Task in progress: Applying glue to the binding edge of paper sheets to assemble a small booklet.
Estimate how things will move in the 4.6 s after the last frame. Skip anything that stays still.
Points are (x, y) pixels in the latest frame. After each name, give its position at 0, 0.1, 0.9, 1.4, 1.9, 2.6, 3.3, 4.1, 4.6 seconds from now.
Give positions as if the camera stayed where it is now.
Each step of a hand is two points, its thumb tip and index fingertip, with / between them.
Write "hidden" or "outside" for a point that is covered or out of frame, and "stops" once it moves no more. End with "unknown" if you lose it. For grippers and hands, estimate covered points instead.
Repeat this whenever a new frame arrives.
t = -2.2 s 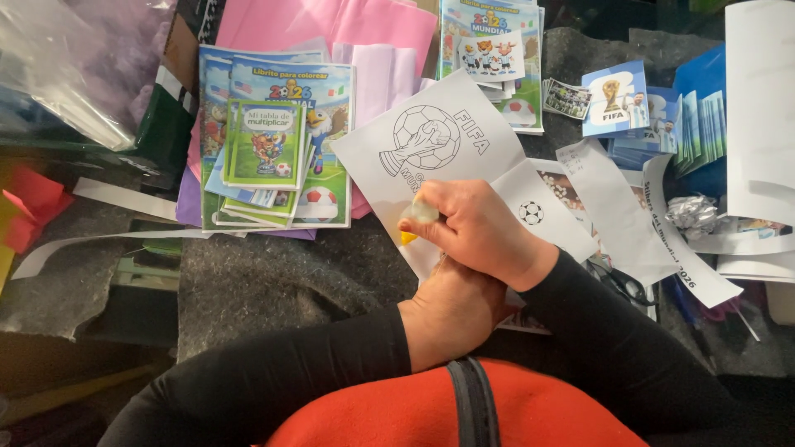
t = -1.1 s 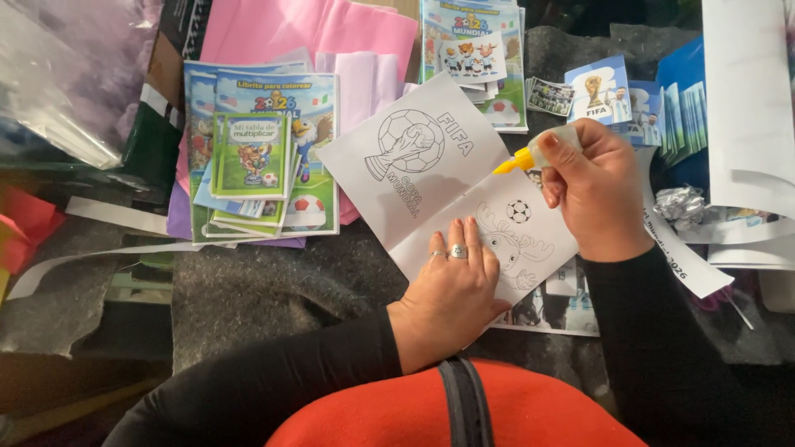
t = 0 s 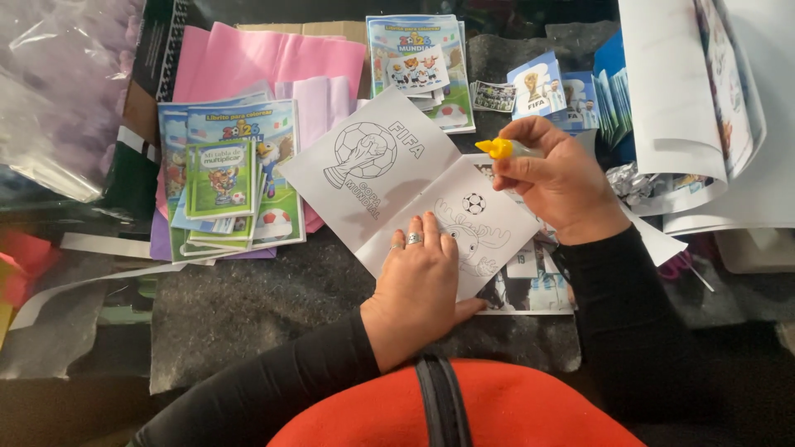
small glue bottle with yellow nozzle: (513, 151) (520, 146) (508, 169) (514, 157) (513, 170) (492, 244) (496, 245) (494, 241) (491, 237)
left hand: (480, 307)/(435, 240) (480, 306)/(436, 237) (481, 305)/(431, 241) (482, 302)/(431, 242) (446, 259)/(433, 261) (381, 159)/(363, 150) (402, 206)/(421, 174) (410, 191)/(441, 173) (333, 262)/(366, 239)
right hand: (509, 156)/(505, 138) (506, 155)/(504, 135) (491, 187)/(516, 163) (496, 174)/(493, 173) (495, 197)/(472, 188) (492, 270)/(440, 238) (490, 273)/(443, 238) (489, 272)/(454, 245) (480, 270)/(443, 234)

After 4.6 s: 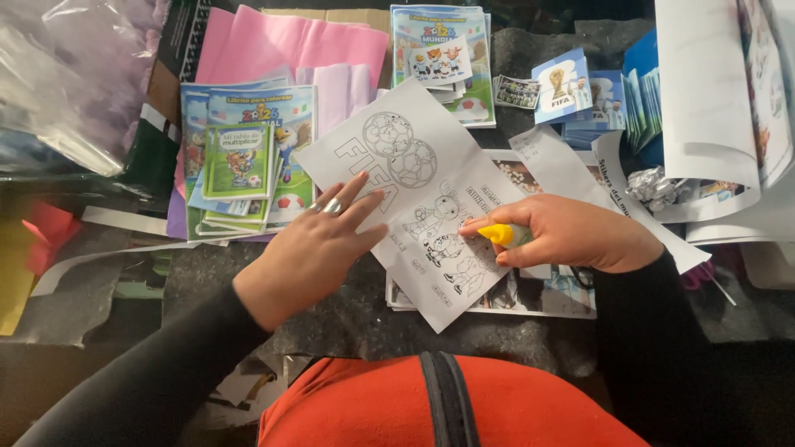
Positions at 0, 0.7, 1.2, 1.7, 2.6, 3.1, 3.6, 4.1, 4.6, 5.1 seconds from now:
small glue bottle with yellow nozzle: (507, 233) (511, 226) (538, 159) (561, 143) (525, 110) stops
FIFA coloring booklet with colorful cover: (424, 204) (423, 204) (424, 203) (427, 205) (426, 201) (423, 198) (422, 210) (415, 203) (416, 192) (440, 235)
left hand: (347, 249)/(381, 228) (322, 270)/(359, 246) (325, 270)/(359, 246) (354, 268)/(367, 249) (341, 272)/(353, 254) (353, 257)/(361, 238) (364, 249)/(363, 250) (355, 241)/(352, 220) (332, 213)/(337, 201) (332, 219)/(339, 211)
right hand: (494, 266)/(458, 228) (501, 257)/(503, 245) (511, 174)/(506, 173) (525, 154)/(532, 145) (514, 130)/(542, 105) (488, 147)/(486, 140) (482, 153)/(483, 154) (485, 155)/(479, 140) (495, 169)/(476, 145) (491, 159)/(489, 175)

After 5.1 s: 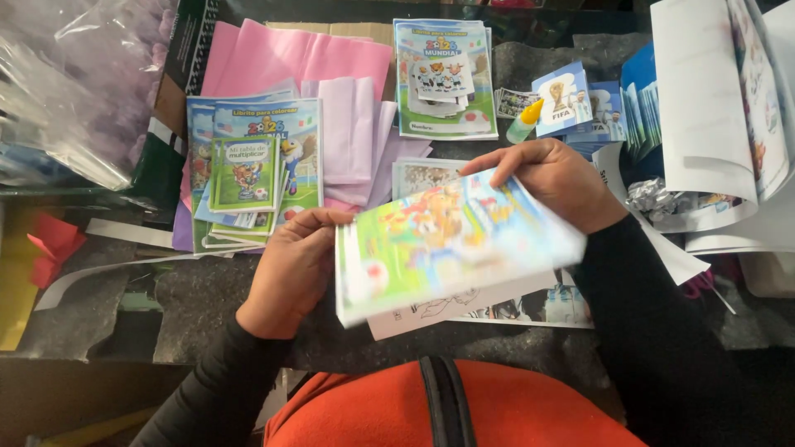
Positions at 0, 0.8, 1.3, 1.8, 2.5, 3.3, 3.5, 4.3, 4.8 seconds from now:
FIFA coloring booklet with colorful cover: (447, 245) (421, 246) (428, 269) (433, 276) (435, 277) (430, 276) (427, 276) (427, 276) (433, 277)
left hand: (339, 228)/(346, 220) (349, 229)/(352, 220) (356, 231)/(332, 195) (461, 305)/(455, 237) (462, 310)/(440, 233) (431, 307)/(385, 222) (431, 308)/(385, 224) (429, 309)/(386, 240) (429, 307)/(385, 243)
right hand: (496, 170)/(495, 186) (510, 155)/(482, 144) (488, 217)/(487, 219) (502, 235)/(508, 234) (488, 248)/(467, 226) (487, 246)/(475, 233) (446, 239)/(435, 225) (425, 230)/(409, 220) (524, 250)/(502, 226)

